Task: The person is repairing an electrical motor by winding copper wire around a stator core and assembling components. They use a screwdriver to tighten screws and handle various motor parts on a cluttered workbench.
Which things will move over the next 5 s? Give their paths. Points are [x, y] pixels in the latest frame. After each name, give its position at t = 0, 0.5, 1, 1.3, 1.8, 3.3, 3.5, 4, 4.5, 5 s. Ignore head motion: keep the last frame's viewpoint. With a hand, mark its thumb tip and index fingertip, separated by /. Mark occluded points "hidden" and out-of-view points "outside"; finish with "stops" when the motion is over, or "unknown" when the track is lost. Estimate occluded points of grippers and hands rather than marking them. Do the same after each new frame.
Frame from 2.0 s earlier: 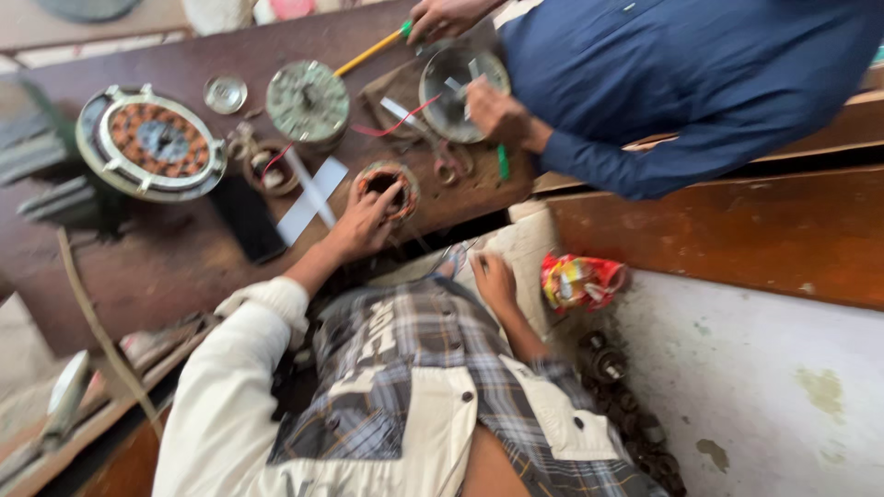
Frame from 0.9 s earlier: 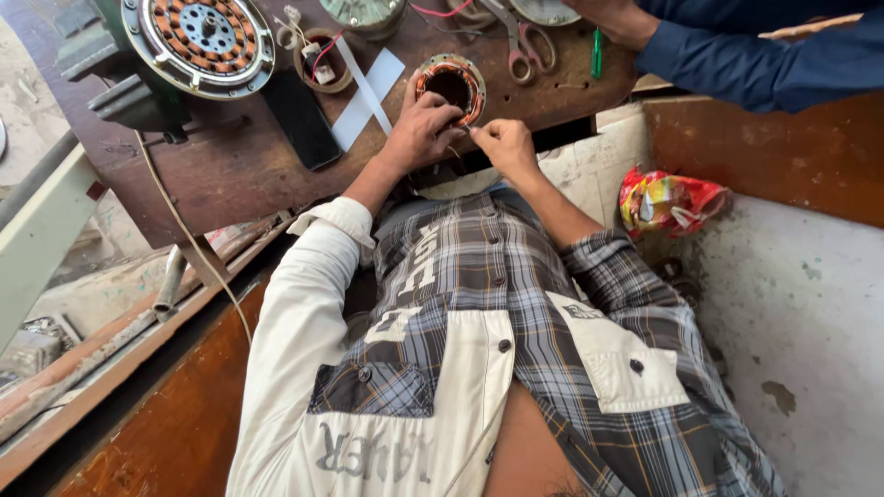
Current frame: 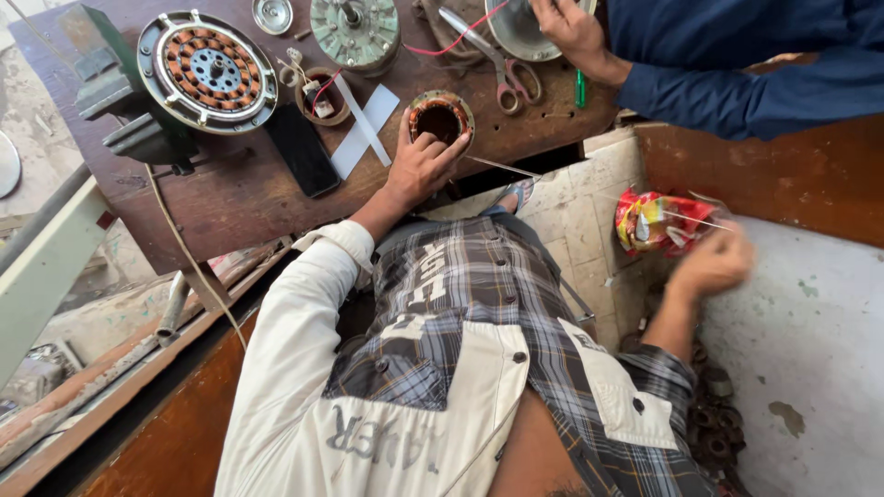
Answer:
small copper-wound stator: [439, 123] [444, 131] [444, 122] [445, 124] [445, 123] [450, 126] [450, 125] [447, 128] [455, 130] [460, 126]
white binding thread: [587, 191] [508, 188] [476, 184] [473, 171] [471, 171] [475, 180] [471, 176] [474, 155] [483, 190] [479, 166]
left hand: [453, 164]/[469, 134] [461, 164]/[463, 131] [456, 158]/[456, 126] [457, 157]/[445, 116] [456, 159]/[442, 114] [458, 159]/[445, 114] [460, 156]/[445, 113] [459, 163]/[445, 119] [459, 165]/[462, 121] [467, 164]/[469, 129]
right hand: [729, 227]/[724, 224] [616, 163]/[612, 166] [491, 155]/[492, 155] [490, 167]/[492, 171] [481, 167]/[482, 170] [483, 156]/[483, 159] [476, 152]/[473, 165] [479, 134]/[480, 136] [526, 239]/[538, 238] [522, 155]/[508, 174]

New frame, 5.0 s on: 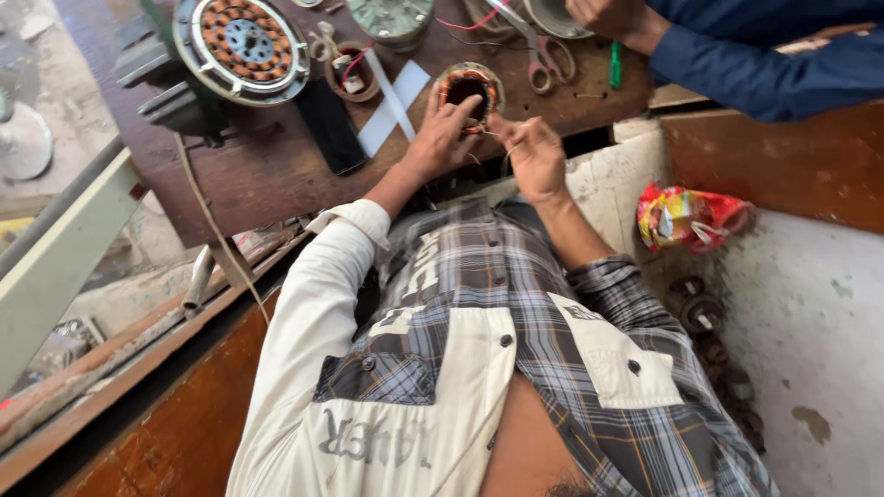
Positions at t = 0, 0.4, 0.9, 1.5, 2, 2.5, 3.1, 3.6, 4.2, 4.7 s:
white binding thread: [486, 138] [497, 154] [476, 140] [479, 137] [498, 140] [604, 163] [517, 86] [501, 131] [534, 121] [504, 120]
left hand: [476, 137]/[477, 98] [480, 134]/[477, 125] [474, 138]/[475, 123] [476, 134]/[478, 123] [473, 137]/[471, 129] [468, 147]/[482, 124] [476, 121]/[483, 84] [476, 122]/[478, 81] [481, 121]/[479, 83] [479, 121]/[465, 78]
right hand: [532, 125]/[517, 146] [515, 109]/[505, 132] [486, 137]/[492, 147] [489, 136]/[506, 156] [517, 129]/[523, 129] [757, 187]/[760, 187] [541, 87]/[536, 86] [524, 117]/[523, 120] [517, 132]/[519, 132] [488, 115]/[489, 118]

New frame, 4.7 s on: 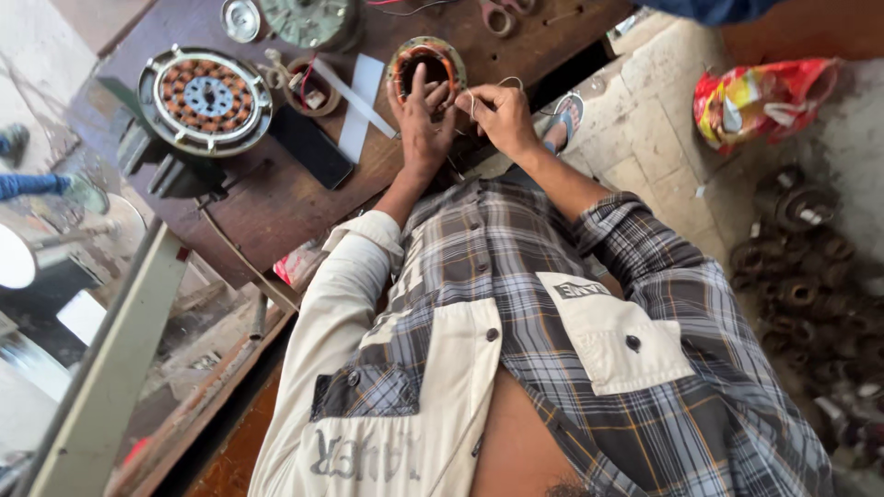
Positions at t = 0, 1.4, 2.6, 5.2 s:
small copper-wound stator: [425, 73] [419, 75] [414, 77] [406, 81]
white binding thread: [477, 95] [452, 107] [436, 104] [473, 119]
left hand: [453, 103]/[420, 66] [439, 111]/[436, 95] [443, 112]/[435, 108] [363, 273]/[328, 281]
right hand: [457, 96]/[461, 97] [466, 72]/[463, 86] [459, 91]/[437, 91] [471, 103]/[494, 102]

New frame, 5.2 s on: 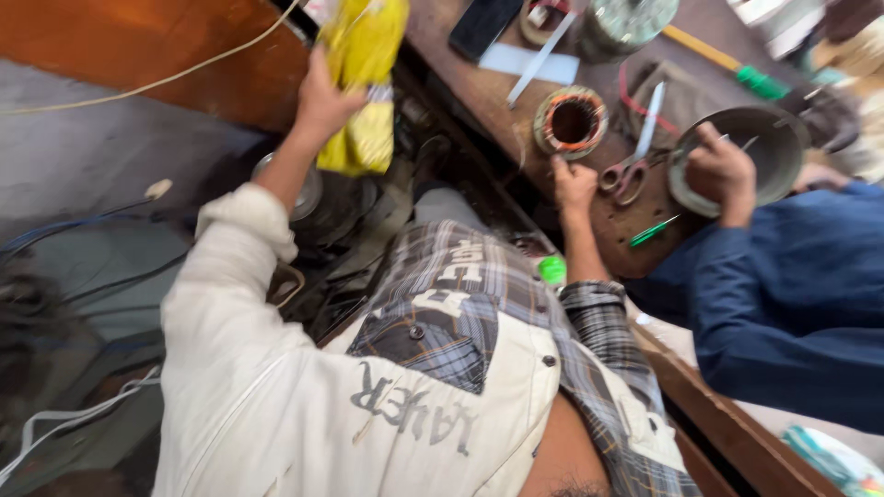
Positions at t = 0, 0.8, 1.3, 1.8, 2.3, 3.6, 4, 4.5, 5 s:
small copper-wound stator: [570, 121] [570, 121] [570, 121] [607, 107] [603, 94] [612, 131] [615, 126] [607, 131] [605, 128]
white binding thread: [541, 163] [571, 175] [565, 163] [574, 145] [572, 128] [621, 189] [577, 172] [593, 182] [601, 178]
right hand: [558, 160]/[558, 177] [600, 167]/[585, 188] [583, 170]/[572, 190] [586, 146]/[579, 167] [579, 136]/[571, 164] [644, 219]/[647, 210] [595, 180]/[595, 177] [592, 194]/[594, 193] [601, 182]/[604, 182]

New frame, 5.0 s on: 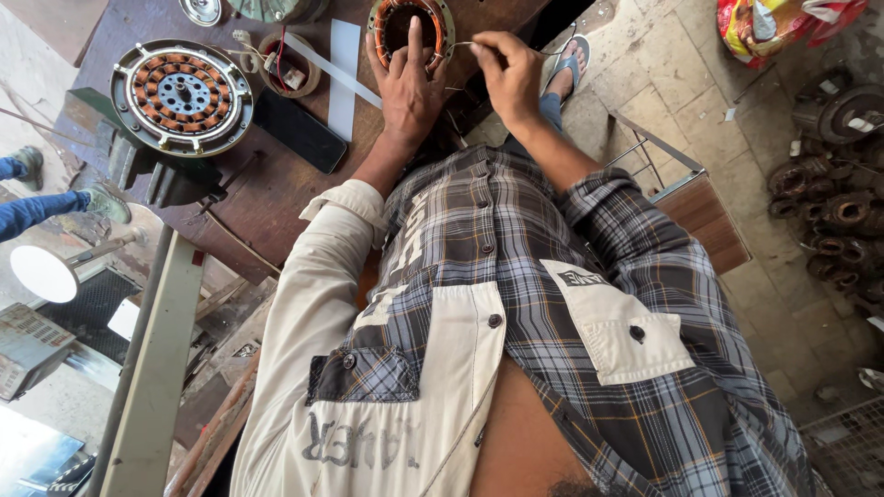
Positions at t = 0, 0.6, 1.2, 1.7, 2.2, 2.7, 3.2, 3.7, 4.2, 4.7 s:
white binding thread: [470, 44] [456, 79] [445, 62] [449, 68] [449, 66] [525, 29] [561, 38] [450, 46] [469, 59] [460, 67]
left hand: [442, 62]/[407, 22] [443, 60]/[410, 24] [425, 68]/[414, 43] [427, 73]/[425, 63] [432, 75]/[426, 62] [429, 74]/[420, 75] [424, 84]/[412, 75] [427, 73]/[410, 33] [430, 70]/[396, 27] [429, 68]/[393, 23]
right hand: [474, 44]/[476, 38] [474, 26]/[477, 21] [451, 72]/[453, 45] [460, 38]/[460, 55] [454, 61]/[486, 74] outside outside [467, 34]/[466, 34] [488, 50]/[489, 52] [447, 52]/[453, 70]

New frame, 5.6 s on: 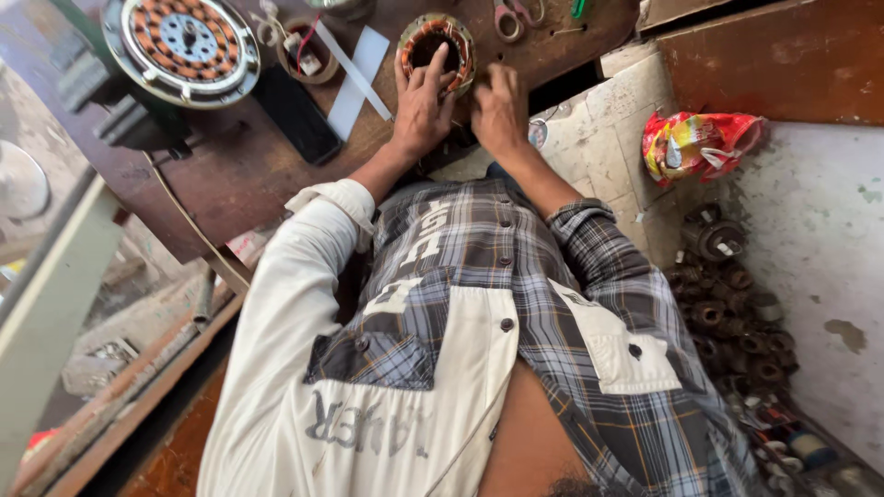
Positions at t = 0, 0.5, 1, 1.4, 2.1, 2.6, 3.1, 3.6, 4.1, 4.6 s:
small copper-wound stator: [435, 54] [443, 55] [445, 64] [442, 65] [435, 62] [433, 59] [441, 68] stops
white binding thread: [470, 94] [482, 96] [471, 99] [513, 97] [461, 86] [467, 94] [490, 104] [478, 101] [460, 83] [472, 63]
left hand: [454, 99]/[441, 49] [463, 100]/[460, 77] [463, 99]/[462, 86] [461, 100]/[455, 91] [454, 95]/[453, 56] [452, 96]/[461, 63] [457, 101]/[444, 56] [457, 100]/[443, 58] [459, 103]/[447, 64] [462, 99]/[439, 58]
right hand: [473, 110]/[483, 84] [498, 76]/[496, 87] [478, 94]/[497, 108] [557, 88]/[560, 83] [473, 70]/[467, 65] [469, 76]/[466, 75] [509, 103]/[510, 99] [482, 90]/[481, 91] [458, 84]/[464, 82] [482, 59]/[484, 59]

